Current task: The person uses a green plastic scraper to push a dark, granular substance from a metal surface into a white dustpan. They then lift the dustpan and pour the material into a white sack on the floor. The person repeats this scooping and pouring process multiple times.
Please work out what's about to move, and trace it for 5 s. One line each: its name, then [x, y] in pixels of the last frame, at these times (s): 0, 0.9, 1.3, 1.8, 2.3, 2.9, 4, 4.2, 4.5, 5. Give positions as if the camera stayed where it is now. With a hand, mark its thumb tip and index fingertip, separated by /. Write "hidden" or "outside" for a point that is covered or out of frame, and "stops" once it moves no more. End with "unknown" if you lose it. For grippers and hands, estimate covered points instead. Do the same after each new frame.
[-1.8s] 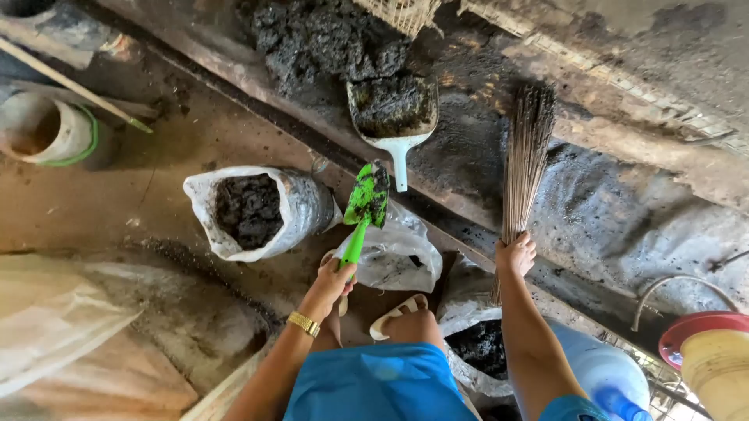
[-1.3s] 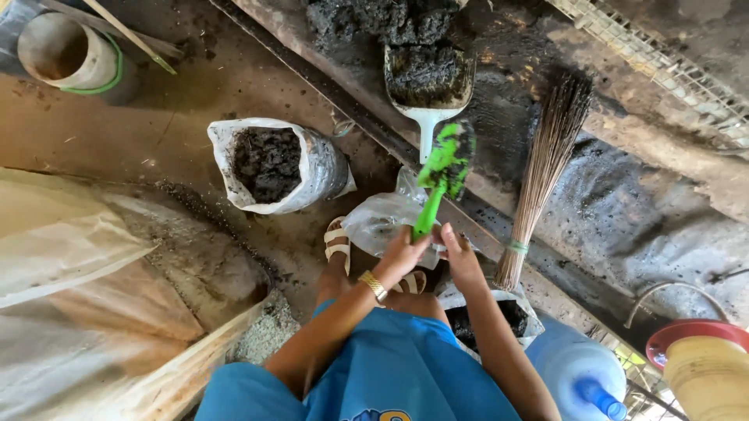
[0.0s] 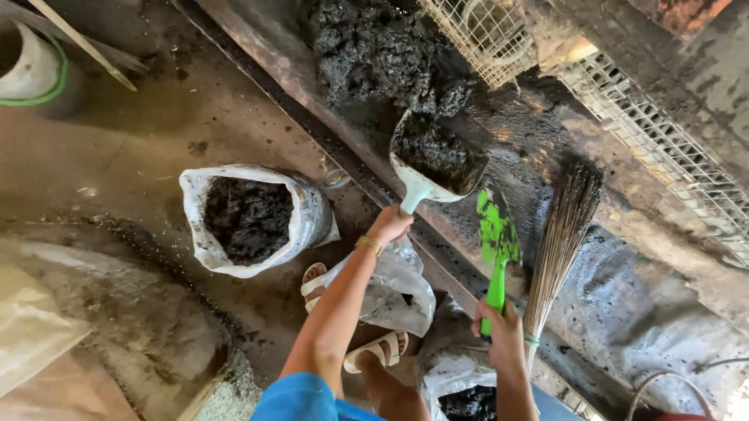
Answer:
green plastic trowel scraper: [497, 255] [483, 128] [483, 125] [475, 147] [449, 161] [442, 169] [446, 134] [425, 160] [474, 150] [469, 148]
white dustpan: [433, 166] [385, 146] [386, 146] [388, 149] [390, 151] [391, 155] [397, 161] [400, 163] stops
left hand: [412, 219]/[411, 215] [382, 209]/[372, 210] [381, 212]/[370, 214] [382, 215]/[374, 216] [385, 218]/[377, 219] [384, 220]/[376, 220] [386, 223]/[377, 222] [388, 225]/[379, 224] [387, 225]/[378, 224] [379, 229]/[370, 229]
right hand: [480, 303]/[480, 310] [477, 160]/[482, 159] [481, 159]/[489, 154] [483, 192]/[491, 186] [454, 206]/[460, 199] [441, 210]/[451, 203] [453, 174]/[463, 161] [437, 206]/[448, 192] [478, 192]/[487, 186] [473, 187]/[479, 183]

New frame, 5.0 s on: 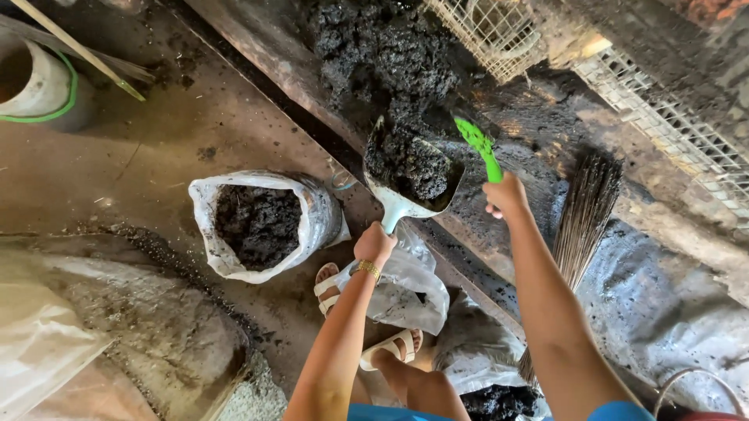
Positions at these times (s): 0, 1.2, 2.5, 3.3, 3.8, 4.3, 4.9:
green plastic trowel scraper: [483, 149] [436, 110] [486, 148] [480, 189] [527, 219] [527, 218] [567, 192]
white dustpan: [411, 177] [411, 174] [411, 183] [408, 183] [413, 193] [417, 198] [417, 198]
left hand: [394, 235]/[385, 235] [395, 236]/[387, 235] [392, 243]/[383, 237] [392, 248]/[383, 237] [372, 243]/[370, 235] stops
right hand: [489, 189]/[495, 184] [459, 148]/[465, 133] [498, 188]/[505, 179] [491, 236]/[501, 221] [514, 247]/[516, 251] [517, 246]/[520, 247] [547, 220]/[550, 222]

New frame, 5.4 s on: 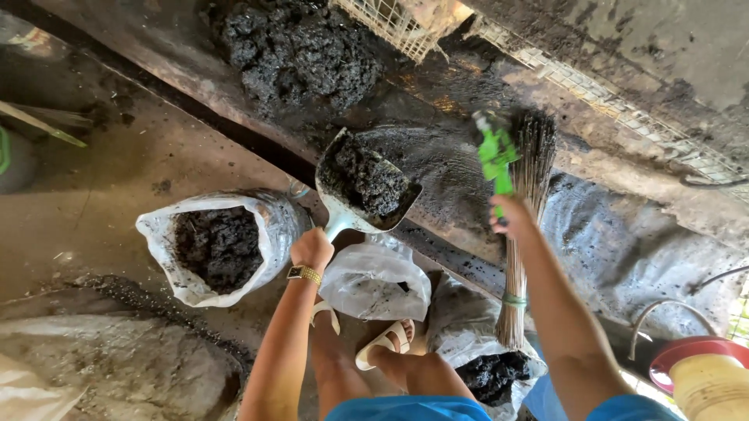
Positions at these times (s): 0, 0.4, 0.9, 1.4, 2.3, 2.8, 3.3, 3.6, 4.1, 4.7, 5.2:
green plastic trowel scraper: [499, 164] [430, 178] [410, 177] [433, 173] [428, 208] [436, 198] [428, 198] [427, 178] [427, 186] [452, 191] [452, 209]
white dustpan: [364, 188] [365, 189] [362, 195] [362, 196] [365, 193] [372, 174] [373, 177] [372, 181] [373, 180] [373, 179] [370, 186]
left hand: [322, 240]/[324, 240] [321, 238]/[324, 239] [331, 250]/[331, 249] [334, 255]/[335, 253] [358, 261]/[352, 253] [367, 242]/[365, 237] [371, 243]/[369, 239] [370, 245]/[366, 244] [370, 244]/[366, 242] [368, 228]/[363, 238] [344, 230]/[349, 240]
right hand: [489, 197]/[493, 198] [441, 217]/[444, 213] [430, 213]/[436, 205] [447, 203]/[453, 196] [433, 254]/[440, 248] [430, 242]/[439, 237] [429, 241]/[437, 234] [432, 221]/[440, 215] [428, 228]/[434, 227] [454, 226]/[464, 230] [350, 258]/[355, 247]

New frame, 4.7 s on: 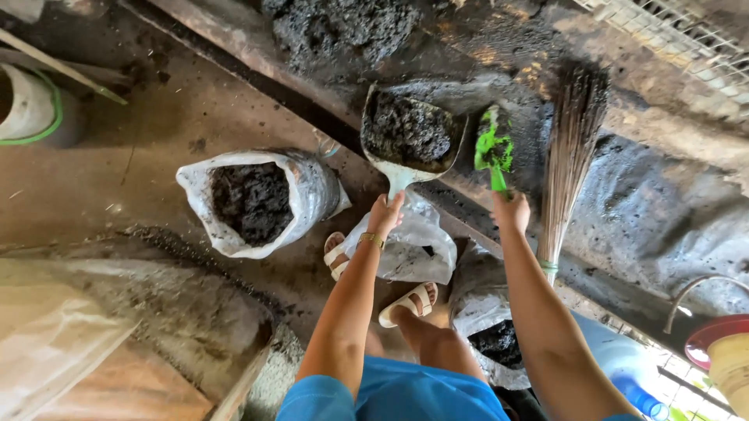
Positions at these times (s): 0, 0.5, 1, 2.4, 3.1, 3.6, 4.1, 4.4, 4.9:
green plastic trowel scraper: [494, 152] [495, 171] stops
white dustpan: [410, 138] [406, 144] [406, 160] [404, 298] [419, 249] [409, 242] [422, 242] [430, 236] [425, 243]
small, nearly empty white sack: [412, 246] [412, 246] [412, 246] [408, 240] [421, 237] [414, 233] [419, 232] [428, 234] [423, 237]
left hand: [403, 189]/[397, 200] [378, 189]/[382, 201] [330, 226]/[325, 234] [361, 225]/[361, 229] [404, 219]/[405, 218] [387, 200]/[390, 202] [403, 202]/[405, 204] [417, 206]/[418, 206] [407, 201]/[406, 202]
right hand: [493, 190]/[503, 195] [383, 219]/[388, 209] [382, 227]/[391, 219] [397, 345]/[400, 346] [409, 285]/[413, 286] [401, 267]/[410, 267] [418, 265]/[425, 267] [414, 259]/[421, 261] [422, 272]/[429, 276]

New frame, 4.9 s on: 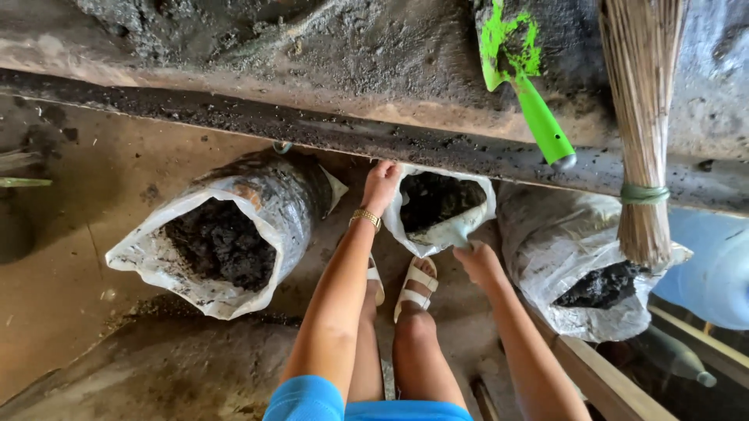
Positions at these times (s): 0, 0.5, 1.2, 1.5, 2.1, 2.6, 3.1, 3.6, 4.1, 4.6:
white dustpan: [446, 210] [443, 217] [446, 214] [454, 213] [451, 215] [464, 232] [481, 297] [384, 153] [402, 118] [400, 124]
left hand: [401, 166]/[400, 166] [401, 173]/[406, 169] [408, 186]/[415, 179] [402, 181]/[410, 174] [394, 185]/[402, 178] [378, 187]/[374, 168] [382, 354]/[381, 360] [404, 289]/[447, 271] [431, 184]/[439, 194] [477, 192]/[455, 199]
right hand: [456, 251]/[466, 249] [445, 267]/[462, 257] [446, 251]/[455, 248] [457, 259]/[470, 252] [456, 254]/[461, 256] [477, 282]/[476, 291] [521, 393]/[506, 393] [446, 234]/[434, 256] [459, 194]/[454, 186] [594, 209]/[587, 188]

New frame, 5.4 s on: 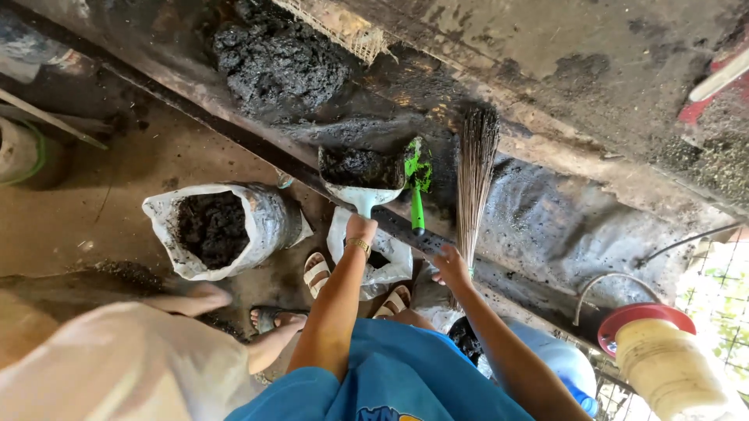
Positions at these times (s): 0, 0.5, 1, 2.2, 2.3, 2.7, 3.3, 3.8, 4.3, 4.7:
green plastic trowel scraper: [417, 182] [420, 185] [423, 173] [370, 104] [377, 96] [346, 81] [362, 96] [328, 115] [326, 86] [306, 94]
white dustpan: [362, 178] [354, 177] [336, 170] [293, 141] [292, 139] stops
left hand: [372, 222]/[368, 222] [344, 231]/[338, 225] [314, 227]/[311, 215] [274, 187]/[274, 189] [274, 187]/[273, 187] [274, 185]/[276, 187] stops
right hand: [435, 255]/[442, 247] [417, 229]/[438, 223] [408, 194]/[407, 200] [370, 137]/[382, 135] [378, 133]/[379, 138] [344, 117]/[350, 120] [367, 132]/[378, 125] [338, 151]/[349, 142] [342, 115]/[348, 105] [329, 121]/[331, 110]

